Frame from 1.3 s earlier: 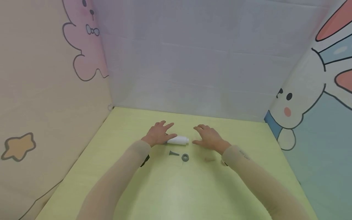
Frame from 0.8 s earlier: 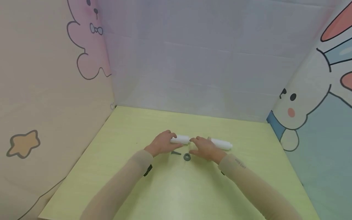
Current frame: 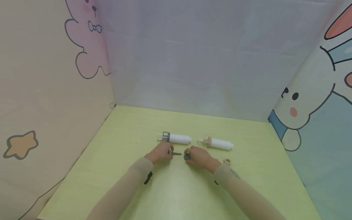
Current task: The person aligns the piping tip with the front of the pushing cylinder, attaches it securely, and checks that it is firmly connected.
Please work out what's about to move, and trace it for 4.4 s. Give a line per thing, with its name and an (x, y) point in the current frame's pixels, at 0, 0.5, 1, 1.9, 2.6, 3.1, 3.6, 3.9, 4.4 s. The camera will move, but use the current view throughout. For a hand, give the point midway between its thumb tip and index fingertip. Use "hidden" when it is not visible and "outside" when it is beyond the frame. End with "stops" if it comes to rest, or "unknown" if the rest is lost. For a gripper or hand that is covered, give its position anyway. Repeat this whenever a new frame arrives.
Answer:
gray piping tip: (176, 153) (176, 153) (181, 153) (188, 154) (191, 152) (195, 152) (196, 152) (197, 151) (199, 151)
gray coupling ring: (187, 156) (189, 157) (191, 155) (191, 154) (192, 152) (192, 152) (192, 152) stops
left hand: (172, 154) (172, 154) (177, 153) (187, 154) (189, 152) (191, 150) (190, 150) (187, 147) (177, 136)
right hand: (185, 158) (187, 157) (190, 156) (190, 155) (190, 154) (190, 153) (190, 152) (191, 151) (193, 151)

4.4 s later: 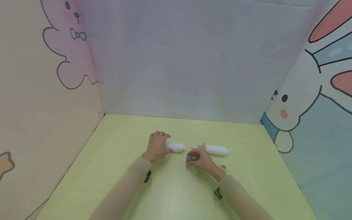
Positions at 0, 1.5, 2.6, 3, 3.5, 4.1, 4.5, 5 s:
white piping cylinder with gray handle: (170, 147) (171, 148) (174, 147) (175, 147) (177, 148) stops
gray piping tip: (193, 158) (195, 157) (199, 151) (199, 150) (198, 150) (198, 150) (198, 150) hidden
gray coupling ring: (189, 158) (191, 156) (194, 151) stops
left hand: (170, 143) (171, 148) (175, 147) (176, 148) (178, 150) stops
right hand: (186, 159) (189, 157) (192, 152) stops

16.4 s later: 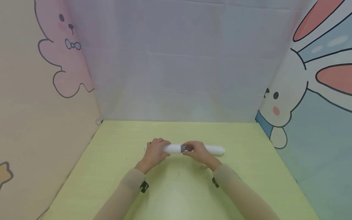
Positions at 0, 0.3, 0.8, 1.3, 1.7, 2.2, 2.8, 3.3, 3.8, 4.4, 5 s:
white piping cylinder with gray handle: (167, 149) (163, 150) (159, 151) stops
gray piping tip: (187, 149) (183, 149) (178, 151) stops
gray coupling ring: (183, 149) (178, 149) (173, 151) stops
left hand: (169, 149) (165, 151) (161, 152) (161, 153) (161, 153) (160, 152) (160, 152) (168, 148) (191, 155) (202, 164) (203, 166)
right hand: (181, 150) (177, 150) (173, 151) (173, 154) (173, 153) (174, 153) (174, 152) (181, 148) (202, 151) (215, 162) (217, 169)

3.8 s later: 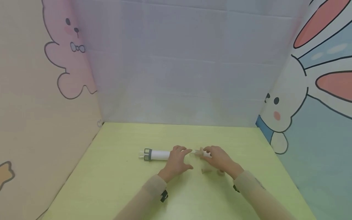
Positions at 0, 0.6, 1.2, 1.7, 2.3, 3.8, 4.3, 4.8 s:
beige piping tip: (206, 171) (206, 171) (206, 170) (206, 170) (204, 168) (205, 158) (207, 159) (210, 158)
beige coupling ring: (221, 172) (221, 171) (221, 170) (220, 170) (219, 170) (212, 158) stops
left hand: (191, 159) (202, 167) (203, 170) (203, 170) (200, 166) (202, 159) (205, 159) (208, 159)
right hand: (202, 154) (214, 166) (217, 172) (218, 172) (217, 170) (210, 159) (207, 160) (207, 160)

